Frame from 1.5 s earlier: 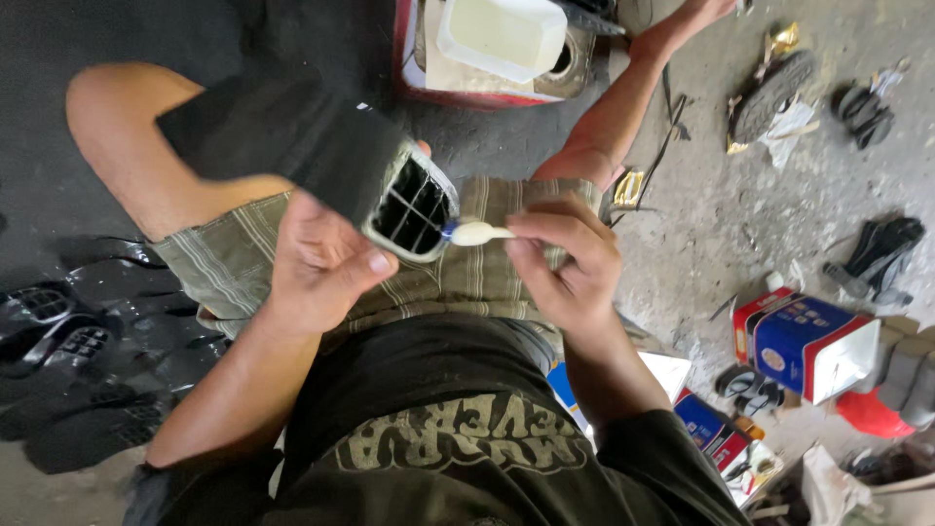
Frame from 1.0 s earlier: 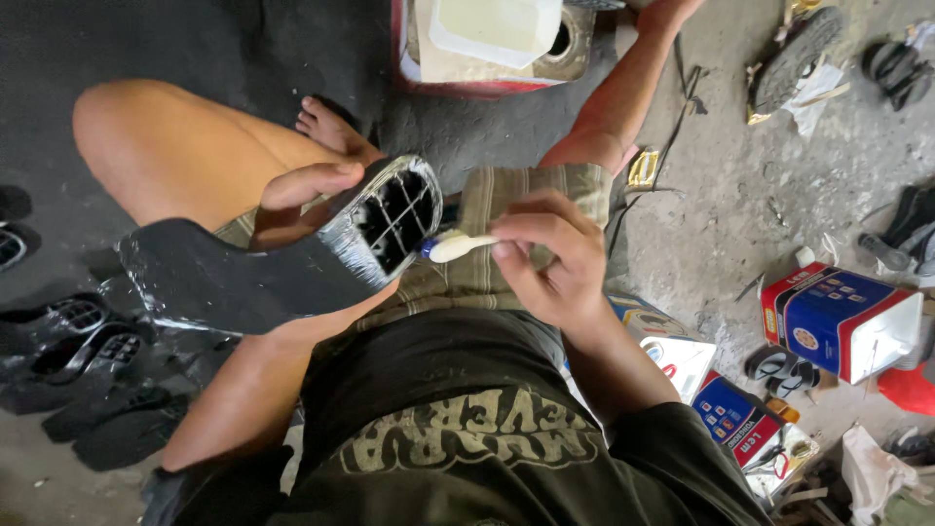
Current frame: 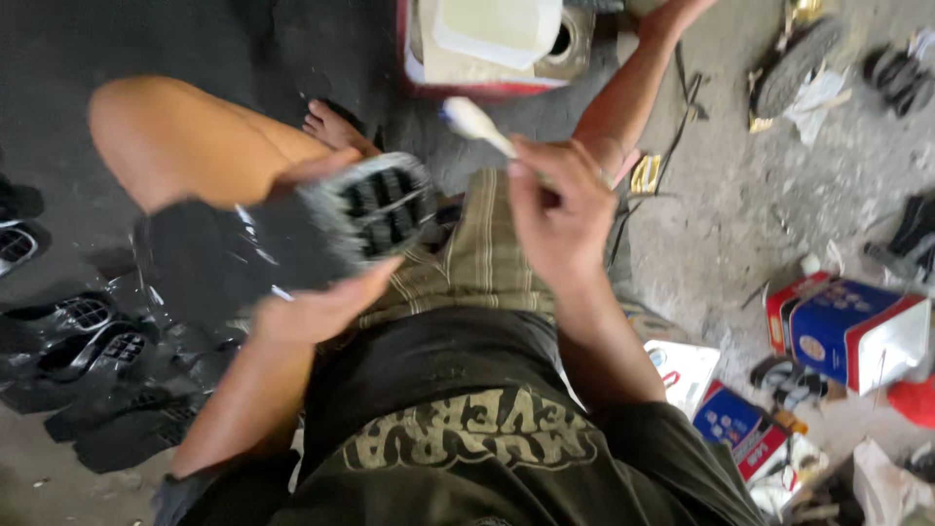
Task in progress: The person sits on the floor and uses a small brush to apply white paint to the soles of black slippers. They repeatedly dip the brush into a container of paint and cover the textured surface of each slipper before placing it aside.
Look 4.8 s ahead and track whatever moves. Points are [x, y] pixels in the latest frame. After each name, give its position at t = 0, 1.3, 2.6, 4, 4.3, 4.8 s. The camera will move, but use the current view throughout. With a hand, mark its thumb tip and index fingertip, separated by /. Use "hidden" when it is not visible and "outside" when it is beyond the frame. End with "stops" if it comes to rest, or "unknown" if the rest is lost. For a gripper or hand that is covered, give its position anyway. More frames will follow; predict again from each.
white and blue toothbrush: [489, 131] [480, 81] [671, 44] [457, 125] [423, 137] [471, 89]
black slipper sole: [292, 241] [59, 179] stops
black slipper sole: hidden hidden outside [367, 199] [384, 206] [381, 214]
left hand: [400, 249]/[340, 172] [55, 227]/[114, 224] [382, 145]/[447, 171] [232, 123]/[362, 73] [242, 125]/[379, 71] [242, 143]/[393, 104]
right hand: [518, 159]/[518, 146] [505, 117]/[504, 96] [604, 1]/[617, 4] [494, 147]/[489, 122] [463, 150]/[459, 132] [505, 127]/[503, 110]

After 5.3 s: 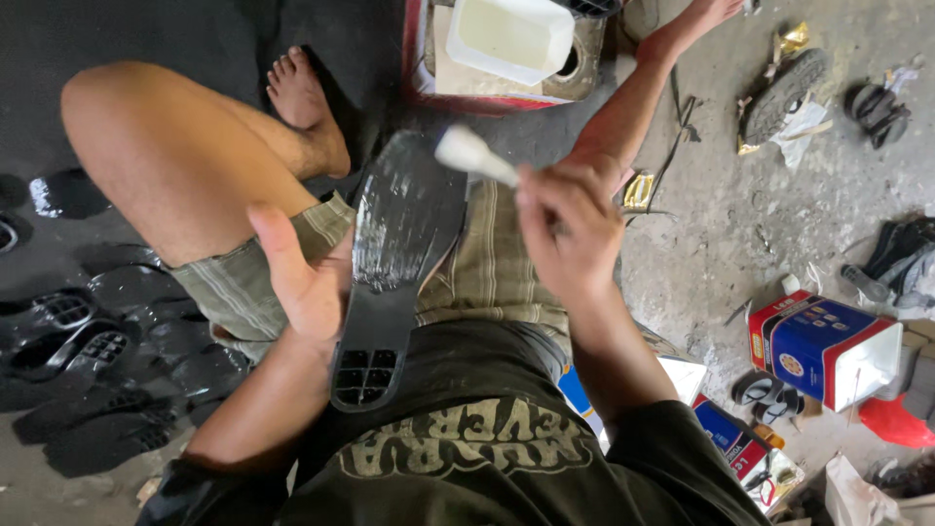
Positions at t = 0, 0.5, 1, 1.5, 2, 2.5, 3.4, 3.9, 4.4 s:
white and blue toothbrush: [486, 161] [498, 166] [490, 195] [526, 33] [458, 163] [450, 208] [455, 296] [542, 209] [518, 14]
black slipper sole: [394, 270] [393, 275] [391, 253] [390, 226] [412, 194] [385, 205] [378, 181] [408, 138] [365, 119]
left hand: [252, 216]/[407, 189] [239, 217]/[402, 202] [301, 190]/[358, 179] [266, 207]/[387, 180] [255, 194]/[402, 136] [247, 225]/[397, 123] [203, 198]/[363, 109] [429, 265]/[431, 182] [382, 223]/[386, 171]
right hand: [524, 192]/[524, 179] [545, 197]/[541, 180] [541, 202]/[539, 199] [569, 61]/[568, 47] [496, 201]/[494, 183] [499, 219]/[496, 205] [492, 284]/[494, 269] [484, 255]/[487, 217] [550, 28]/[546, 18]

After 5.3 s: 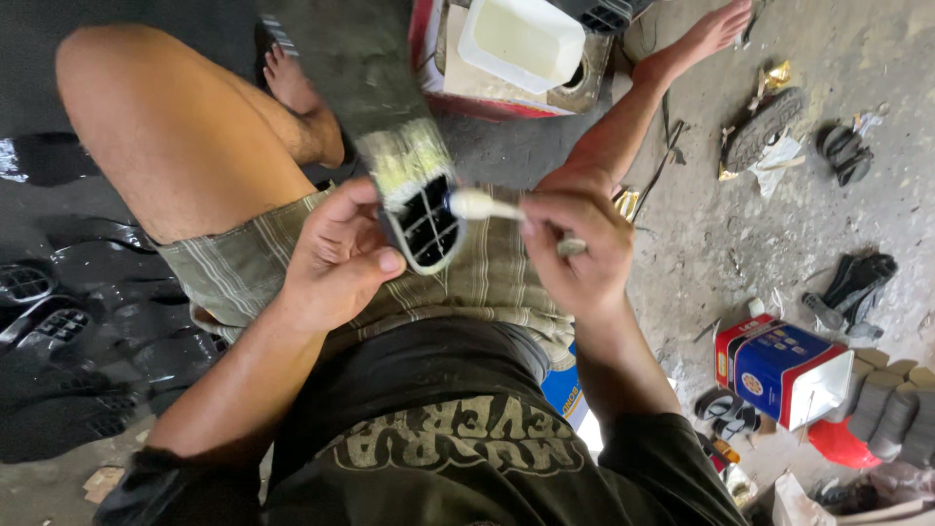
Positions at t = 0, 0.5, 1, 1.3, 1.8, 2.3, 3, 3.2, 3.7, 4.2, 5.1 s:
white and blue toothbrush: [494, 209] [488, 219] [459, 255] [460, 203] [531, 108] [558, 71] [627, 64] [721, 27] outside outside [479, 128]
black slipper sole: [380, 124] [250, 231] [324, 316] [341, 317] outside [163, 154] outside stops
black slipper sole: hidden hidden hidden hidden hidden hidden hidden hidden outside outside [391, 28]
left hand: [397, 258]/[396, 191] [432, 269]/[438, 190] [405, 228]/[362, 231] [414, 239]/[389, 245] [50, 237]/[36, 223] [118, 117]/[138, 114] [162, 127]/[155, 111] [62, 47]/[71, 38] outside [454, 29]/outside outside
right hand: [531, 217]/[534, 205] [532, 216]/[537, 215] [496, 254]/[505, 247] [492, 229]/[495, 216] [555, 148]/[552, 133] [577, 115]/[580, 96] [601, 108]/[610, 96] [672, 54]/[678, 72] [607, 17]/[628, 11] [606, 11]/outside [434, 161]/[435, 142]

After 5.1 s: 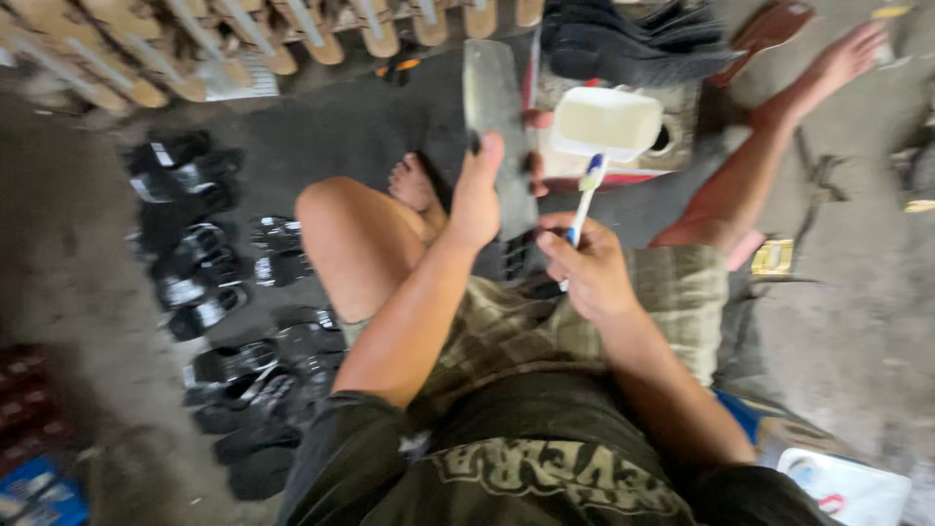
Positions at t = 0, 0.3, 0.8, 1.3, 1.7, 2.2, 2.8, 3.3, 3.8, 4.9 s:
white and blue toothbrush: [583, 207] [609, 171] [613, 117] [668, 177] [583, 214] [606, 208] [591, 242] [595, 236] [620, 225] [574, 232]
black slipper sole: [500, 153] [505, 167] [511, 306] [494, 291] [522, 308] [522, 316] [514, 314] [509, 313] [506, 315] [525, 250]
left hand: [489, 134]/[531, 119] [483, 134]/[539, 111] [488, 247]/[536, 241] [415, 243]/[518, 211] [431, 259]/[541, 217] [424, 264]/[538, 229] [410, 270]/[534, 252] [403, 269]/[527, 247] [444, 264]/[507, 257] [410, 249]/[530, 216]
right hand: [547, 239]/[547, 225] [612, 206]/[611, 190] [641, 131]/[631, 120] [707, 184]/[700, 174] [611, 242]/[613, 225] [633, 235]/[634, 220] [626, 262]/[628, 261] [641, 262]/[638, 248] [662, 243]/[658, 237] [606, 262]/[602, 249]

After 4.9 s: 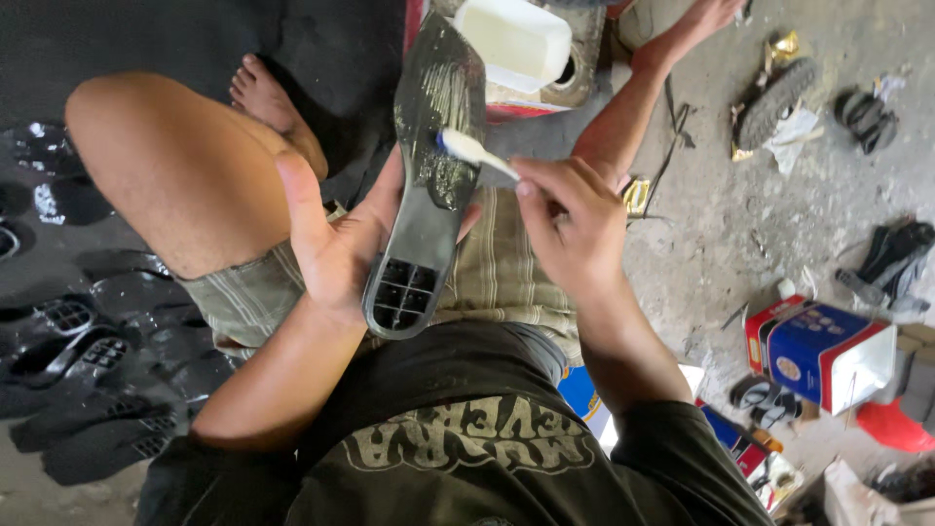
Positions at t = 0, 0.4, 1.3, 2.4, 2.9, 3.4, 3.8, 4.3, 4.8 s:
white and blue toothbrush: [482, 155] [484, 152] [506, 160] [544, 61] [558, 42] [498, 167] [489, 225] [475, 232] [446, 212]
black slipper sole: [431, 175] [456, 200] [448, 194] [393, 124] [379, 110] [407, 99] [339, 105] [285, 288] [363, 288]
left hand: [269, 167]/[432, 131] [304, 195]/[459, 165] [267, 205]/[444, 140] [396, 220]/[401, 163] [375, 203]/[392, 152] [398, 220]/[418, 160] [386, 235]/[369, 149] [432, 246]/[381, 181] [400, 222]/[370, 185]
right hand: [515, 192]/[513, 177] [541, 176]/[537, 160] [548, 196]/[545, 182] [569, 104]/[574, 84] [587, 65]/[579, 53] [532, 194]/[531, 176] [528, 222]/[528, 212] [514, 225]/[515, 217] [490, 221]/[489, 208]

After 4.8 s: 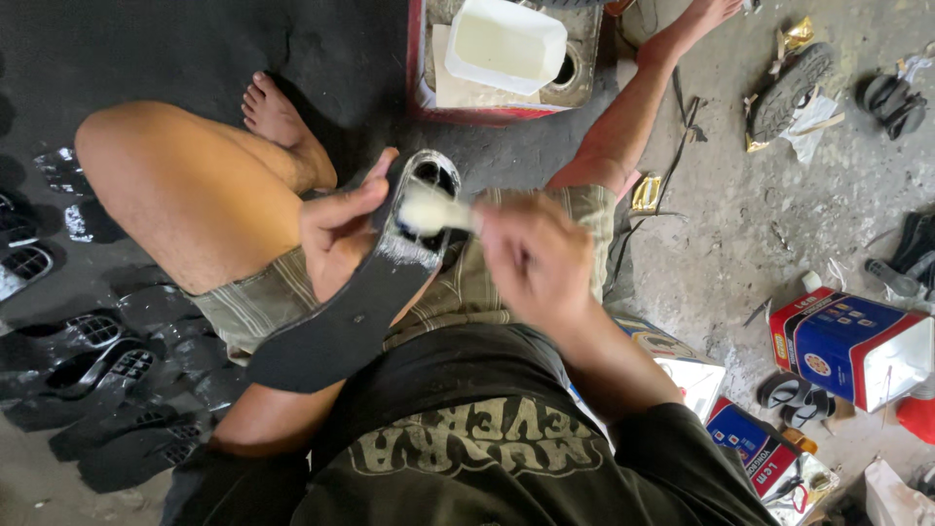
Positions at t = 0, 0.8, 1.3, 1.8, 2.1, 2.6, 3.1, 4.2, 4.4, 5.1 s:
white and blue toothbrush: [446, 215] [543, 107] [552, 102] [616, 83] outside outside [695, 47] [483, 180] [473, 160] [448, 241]
black slipper sole: [365, 292] [68, 136] [128, 117] [96, 115] [66, 114] stops
black slipper sole: hidden outside outside outside outside outside [528, 159] [431, 251] [440, 257] [416, 252]
left hand: [401, 226]/[370, 191] outside [46, 108]/[121, 102] [211, 159]/[201, 104] outside [514, 290]/[484, 253] [476, 204]/[536, 124] [318, 174]/[429, 133] [324, 185]/[436, 144] [286, 186]/[423, 184]
right hand: [490, 221]/[488, 209] [560, 140]/[560, 124] [573, 138]/[567, 121] [589, 111]/[595, 96] outside outside [611, 118]/[609, 80] [518, 193]/[511, 172] [509, 187]/[506, 173] [497, 241]/[488, 232]

